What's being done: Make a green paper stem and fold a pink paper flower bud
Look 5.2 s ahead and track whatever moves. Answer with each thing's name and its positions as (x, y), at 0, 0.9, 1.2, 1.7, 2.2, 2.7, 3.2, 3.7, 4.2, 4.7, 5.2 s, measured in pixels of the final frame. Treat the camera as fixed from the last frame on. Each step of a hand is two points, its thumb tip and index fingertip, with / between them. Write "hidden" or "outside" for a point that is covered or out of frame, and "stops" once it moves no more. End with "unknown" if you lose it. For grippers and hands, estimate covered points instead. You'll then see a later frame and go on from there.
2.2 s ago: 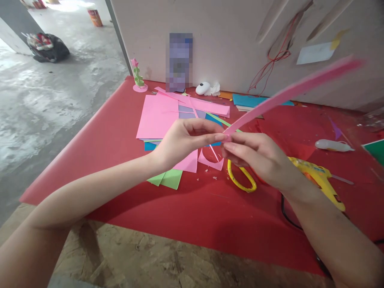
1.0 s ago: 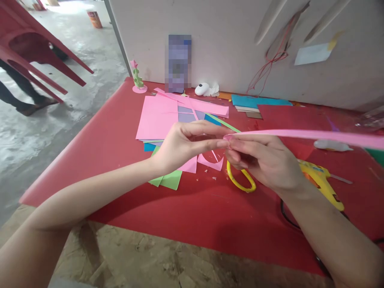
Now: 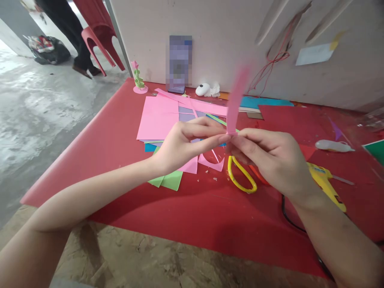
pink paper strip for flower bud: (235, 102) (211, 119) (211, 122) (212, 125) (212, 134) (223, 152) (258, 131) (256, 110) (259, 112) (250, 152) (237, 127)
left hand: (231, 137)/(236, 148) (236, 146)/(227, 151) (232, 145)/(224, 150) (233, 147)/(228, 152) (232, 152)/(232, 152) (223, 143)/(232, 143) (229, 142)/(233, 143) (233, 138)/(239, 144) (238, 143)/(249, 149) (229, 141)/(249, 141) (236, 141)/(243, 154)
right hand: (227, 137)/(230, 157) (227, 147)/(248, 168) (225, 146)/(241, 166) (227, 149)/(243, 166) (231, 148)/(248, 164) (226, 142)/(232, 164) (226, 132)/(240, 160) (231, 136)/(234, 161) (234, 139)/(243, 165) (233, 140)/(239, 161) (237, 138)/(237, 158)

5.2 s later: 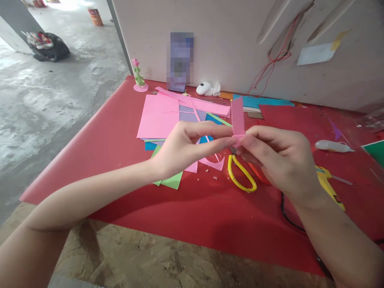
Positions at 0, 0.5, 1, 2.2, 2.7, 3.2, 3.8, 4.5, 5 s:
pink paper strip for flower bud: (238, 126) (238, 139) (248, 163) (250, 161) (249, 158) (247, 154) (242, 159) (235, 152) (221, 139)
scissors with yellow and red handles: (238, 164) (238, 164) (238, 164) (238, 164) (238, 164) (238, 164) (238, 164) (238, 164) (241, 155)
left hand: (238, 140)/(244, 153) (238, 146)/(246, 147) (233, 152)/(240, 152) (242, 173)/(250, 167) (237, 165)/(236, 173) (235, 165)/(247, 159) (243, 168)/(235, 184) (249, 161)/(234, 173) (224, 137)/(219, 155)
right hand: (238, 137)/(238, 157) (238, 143)/(240, 159) (234, 147)/(255, 162) (237, 156)/(252, 183) (238, 153)/(251, 178) (236, 157)/(256, 177) (239, 163)/(248, 178) (242, 147)/(238, 163) (248, 172)/(242, 165)

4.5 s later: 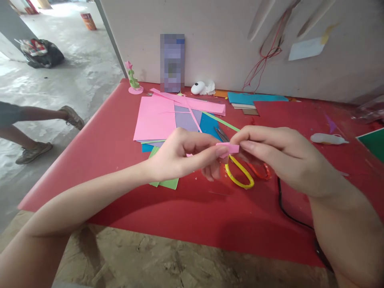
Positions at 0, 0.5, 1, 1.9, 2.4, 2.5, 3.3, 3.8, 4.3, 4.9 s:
pink paper strip for flower bud: (228, 149) (214, 138) (215, 128) (208, 122) (214, 129) (214, 130) (214, 128) (222, 136) (236, 151) (242, 161)
scissors with yellow and red handles: (235, 159) (237, 152) (238, 153) (240, 156) (242, 156) (242, 156) (247, 154) (238, 149) (243, 166) (243, 166)
left hand: (240, 157)/(227, 170) (217, 135)/(213, 153) (214, 126)/(211, 153) (210, 119)/(215, 139) (214, 126)/(210, 151) (214, 126)/(209, 151) (217, 123)/(216, 144) (226, 130)/(225, 155) (236, 149)/(241, 170) (250, 165)/(235, 166)
right hand: (235, 144)/(232, 160) (245, 168)/(240, 162) unknown

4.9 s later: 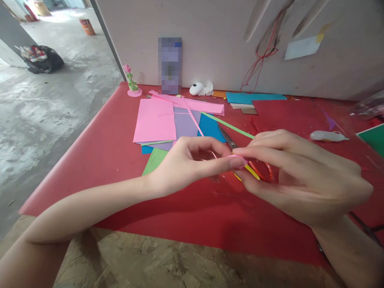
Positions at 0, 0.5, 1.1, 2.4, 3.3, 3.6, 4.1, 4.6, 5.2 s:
pink paper strip for flower bud: (241, 161) (244, 162) (243, 164) (241, 178) (243, 170) (244, 167) (244, 163) (244, 162) (247, 157)
left hand: (249, 165)/(234, 166) (242, 174)/(241, 169) (242, 181)/(241, 172) (235, 193)/(232, 185) (240, 183)/(233, 180) (248, 178)/(233, 177) (247, 170)/(237, 172) (242, 164)/(249, 160) (243, 155)/(253, 155)
right hand: (238, 159)/(234, 156) (236, 163)/(239, 152) (236, 168)/(236, 154) (233, 187)/(232, 165) (232, 177)/(234, 162) (229, 174)/(233, 164) (230, 168)/(239, 162) (235, 165)/(239, 156) (238, 160)/(242, 154)

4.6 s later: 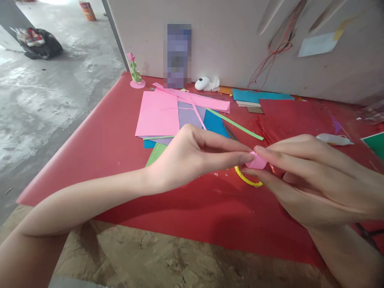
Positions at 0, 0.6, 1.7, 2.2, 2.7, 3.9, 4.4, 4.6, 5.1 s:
pink paper strip for flower bud: (257, 162) (260, 156) (258, 160) (259, 166) (264, 166) (265, 168) (270, 171) (267, 165) (266, 168)
left hand: (254, 163)/(263, 160) (257, 153)/(268, 155) (265, 168)/(266, 165) (262, 172)/(267, 170) (258, 164)/(275, 169) (258, 178)/(254, 172) (272, 184)/(262, 176) (277, 184)/(276, 183) (266, 180)/(273, 183)
right hand: (245, 164)/(251, 154) (248, 159)/(255, 152) (250, 161)/(245, 150) (254, 168)/(245, 155) (258, 168)/(247, 157) (255, 166)/(251, 158) unknown

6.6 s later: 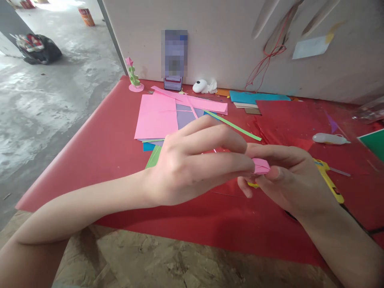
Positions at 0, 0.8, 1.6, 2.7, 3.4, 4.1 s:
pink paper strip for flower bud: (260, 166) (260, 167) (276, 184) (266, 181) (266, 170) (265, 171)
left hand: (250, 163)/(249, 171) (246, 161)/(253, 165) (256, 183)/(248, 210) (256, 190)/(250, 193) (253, 179)/(253, 164) (256, 181)/(255, 175)
right hand: (262, 172)/(248, 154) (255, 177)/(247, 159) (265, 183)/(261, 176) (256, 188)/(252, 165) (253, 178)/(267, 148) (264, 179)/(266, 148)

